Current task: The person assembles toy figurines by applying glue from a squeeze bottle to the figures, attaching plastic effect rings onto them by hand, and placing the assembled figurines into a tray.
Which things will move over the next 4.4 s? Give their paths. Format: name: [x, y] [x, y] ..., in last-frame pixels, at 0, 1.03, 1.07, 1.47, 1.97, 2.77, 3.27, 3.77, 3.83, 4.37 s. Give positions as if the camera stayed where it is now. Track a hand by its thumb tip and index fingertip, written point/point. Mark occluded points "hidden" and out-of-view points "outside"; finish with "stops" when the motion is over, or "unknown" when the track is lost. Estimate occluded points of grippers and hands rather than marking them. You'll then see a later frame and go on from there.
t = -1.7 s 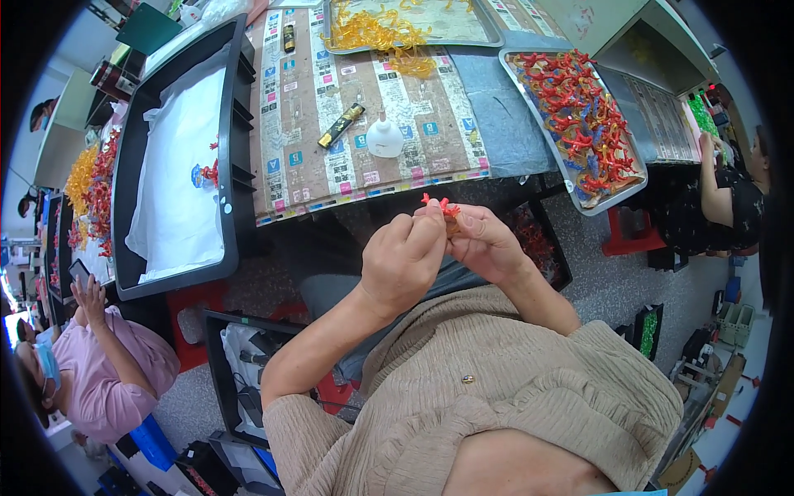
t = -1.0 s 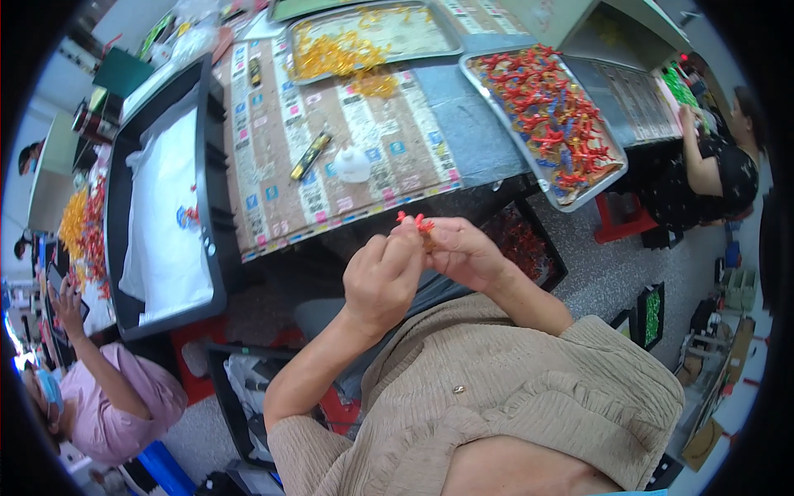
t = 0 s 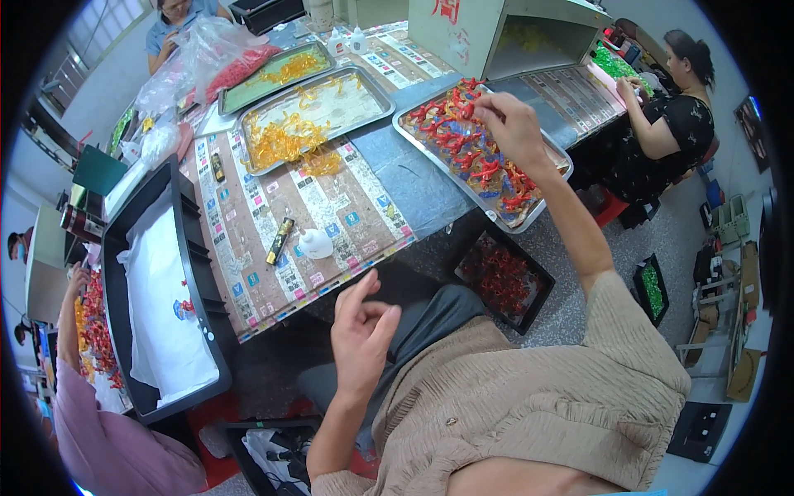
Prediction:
red figurine with blue base: [185, 308] [185, 308] [185, 308] [170, 311] [221, 367] [318, 345] [326, 342] stops
white glue squeeze bottle: [315, 243] [315, 243] [315, 243] [315, 243] [315, 243] [394, 295] [396, 305] stops
left hand: [394, 311]/[371, 273] [175, 328]/[170, 309] [178, 322]/[172, 302] [179, 318]/[174, 312] [234, 372]/[224, 346] [352, 352]/[323, 333] [362, 352]/[333, 334] [364, 355]/[336, 336] [364, 354]/[335, 336] [346, 355]/[341, 333]
right hand: [478, 113]/[477, 106] [452, 262]/[447, 256] [450, 272]/[445, 266] [428, 305]/[422, 300] [341, 260]/[331, 219] [402, 301]/[399, 266] [403, 322]/[399, 283] stops

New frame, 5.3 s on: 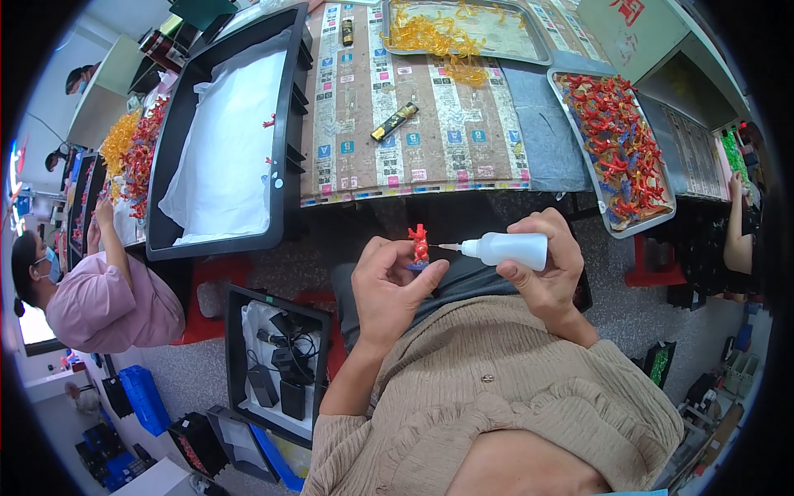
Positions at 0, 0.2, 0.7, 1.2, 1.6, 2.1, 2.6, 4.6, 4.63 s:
red figurine with blue base: [419, 246] [419, 247] [423, 250] [412, 246] [406, 251] [418, 251] [416, 252] [452, 246] [452, 246]
white glue squeeze bottle: [509, 250] [505, 249] [497, 247] [485, 182] [432, 151] stops
translucent yellow effect ring: hidden hidden hidden hidden hidden hidden [501, 87] [442, 253] [443, 253]
left hand: [443, 266]/[421, 249] [438, 266]/[414, 249] [437, 269]/[416, 254] [429, 267]/[413, 250] [417, 271]/[411, 251] [427, 273]/[422, 252] [425, 273]/[421, 254] [459, 276]/[454, 249] [460, 276]/[455, 249]
right hand: [494, 270]/[513, 230] [488, 266]/[509, 229] [480, 263]/[500, 228] [471, 199]/[486, 169] [422, 172]/[428, 137] [478, 84]/[469, 72] [491, 94]/[488, 85] [477, 266]/[471, 251] [477, 266]/[471, 251]

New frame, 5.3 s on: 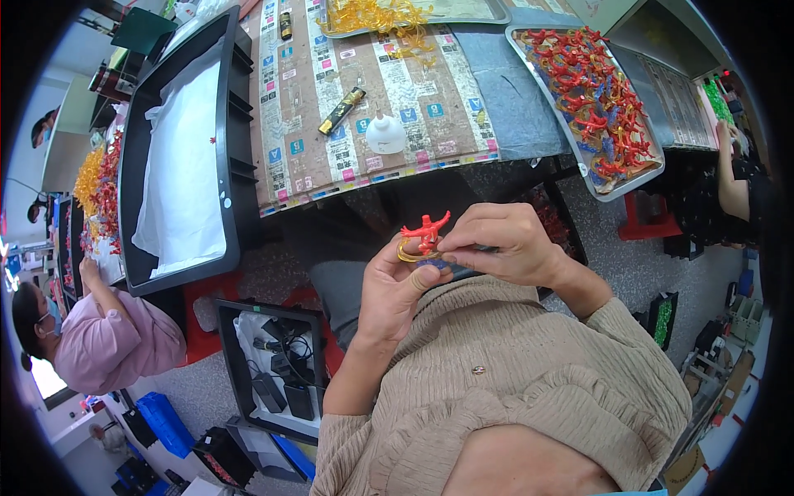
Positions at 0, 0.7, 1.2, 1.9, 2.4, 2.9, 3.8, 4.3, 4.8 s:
red figurine with blue base: [428, 236] [427, 239] [428, 238] [434, 245] [429, 234] [425, 226] [436, 187] [451, 167] [451, 166]
translucent yellow effect ring: [414, 254] [416, 257] [417, 254] [421, 259] [415, 248] [411, 234] [437, 194] [446, 191] [454, 187]
left hand: [436, 267]/[431, 235] [441, 270]/[433, 240] [446, 271]/[439, 243] [452, 276]/[441, 249] [441, 260]/[440, 238] [415, 236]/[431, 225] [433, 208]/[429, 180] [444, 182]/[442, 170] [444, 185]/[443, 171]
right hand: [455, 255]/[446, 243] [452, 260]/[449, 249] [449, 253]/[448, 241] [449, 260]/[454, 249] [449, 253]/[450, 241] [449, 248]/[441, 235] [443, 204]/[449, 197] [464, 175]/[471, 178] [465, 175]/[471, 183]

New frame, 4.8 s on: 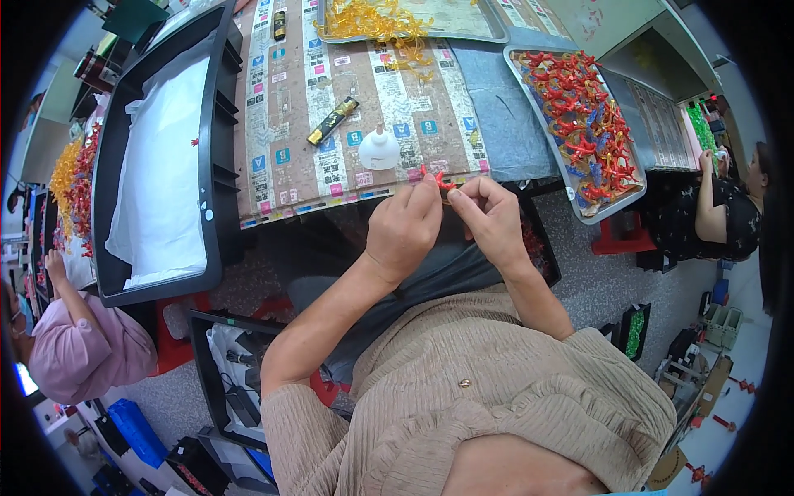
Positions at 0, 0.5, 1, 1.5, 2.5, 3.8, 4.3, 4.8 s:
red figurine with blue base: [439, 185] [447, 193] [460, 203] [457, 208] [461, 207] [455, 205] [460, 208] [466, 212]
translucent yellow effect ring: [444, 207] [452, 204] [465, 218] [458, 223] [462, 222] [449, 212] [445, 212] [451, 219]
left hand: [432, 204]/[432, 190] [438, 215]/[439, 188] [455, 224]/[455, 193] [452, 226]/[453, 196] [457, 227]/[457, 196] [462, 224]/[451, 195] [454, 233]/[457, 209] [455, 237]/[462, 213]
right hand: [453, 194]/[458, 203] [460, 201]/[440, 184] [482, 212]/[442, 197] [475, 217]/[439, 200] [480, 216]/[441, 198] [476, 218]/[451, 204] [481, 227]/[474, 216] [491, 229]/[484, 220]

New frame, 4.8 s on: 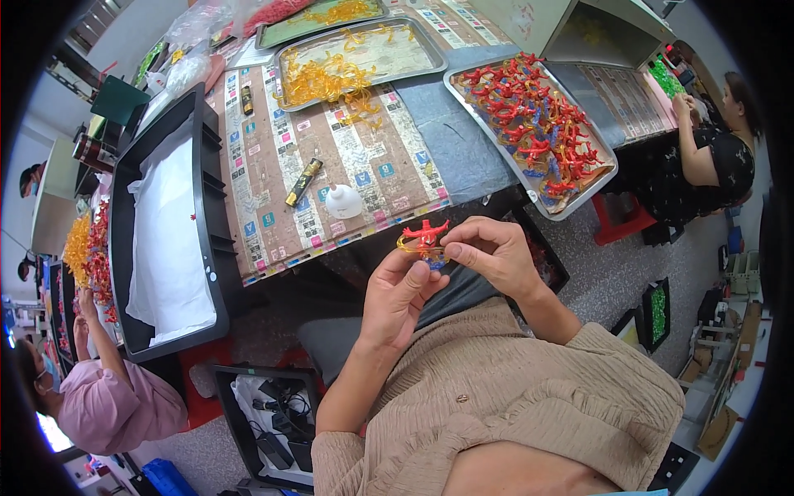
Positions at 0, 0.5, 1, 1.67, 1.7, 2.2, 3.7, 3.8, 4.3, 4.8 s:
red figurine with blue base: [428, 239] [434, 248] [444, 255] [446, 257] [446, 257] [448, 256] [380, 271] [368, 274] [336, 287] [334, 288]
white glue squeeze bottle: [342, 201] [342, 201] [342, 201] [342, 201] [342, 201] [342, 201] [342, 201] [342, 201] [344, 199] [394, 248]
translucent yellow effect ring: [416, 248] [427, 260] [437, 265] [437, 266] [437, 266] [439, 267] [378, 286] [366, 290] [337, 301] [335, 301]
left hand: [420, 264]/[427, 241] [434, 272]/[434, 243] [447, 278]/[447, 250] [447, 276]/[450, 252] [447, 276]/[450, 252] [444, 277]/[447, 250] [389, 285]/[379, 267] [378, 287]/[365, 270] [349, 297]/[333, 284] [344, 301]/[328, 279]
right hand: [453, 249]/[446, 242] [456, 248]/[450, 226] [465, 259]/[464, 246] [468, 264]/[468, 248] [468, 264]/[468, 248] [470, 261]/[469, 248] [413, 226]/[408, 203] [386, 218]/[383, 184] [343, 217]/[335, 172] [389, 271]/[374, 218]

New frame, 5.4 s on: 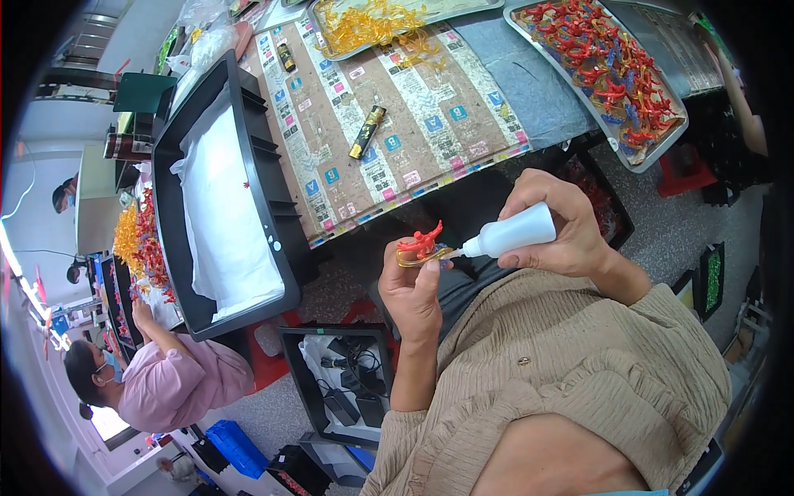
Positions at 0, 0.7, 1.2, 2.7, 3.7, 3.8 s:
white glue squeeze bottle: [512, 232] [517, 224] [517, 224] [450, 119] stops
left hand: [431, 259]/[417, 239] [441, 252]/[430, 235] [443, 253]/[433, 235] [427, 257]/[422, 236] [443, 260]/[433, 242] [441, 258]/[433, 242]
right hand: [502, 266]/[508, 217] [502, 257]/[507, 210] [503, 258]/[508, 208] [456, 132]/[457, 98] [463, 256]/[471, 245] unknown

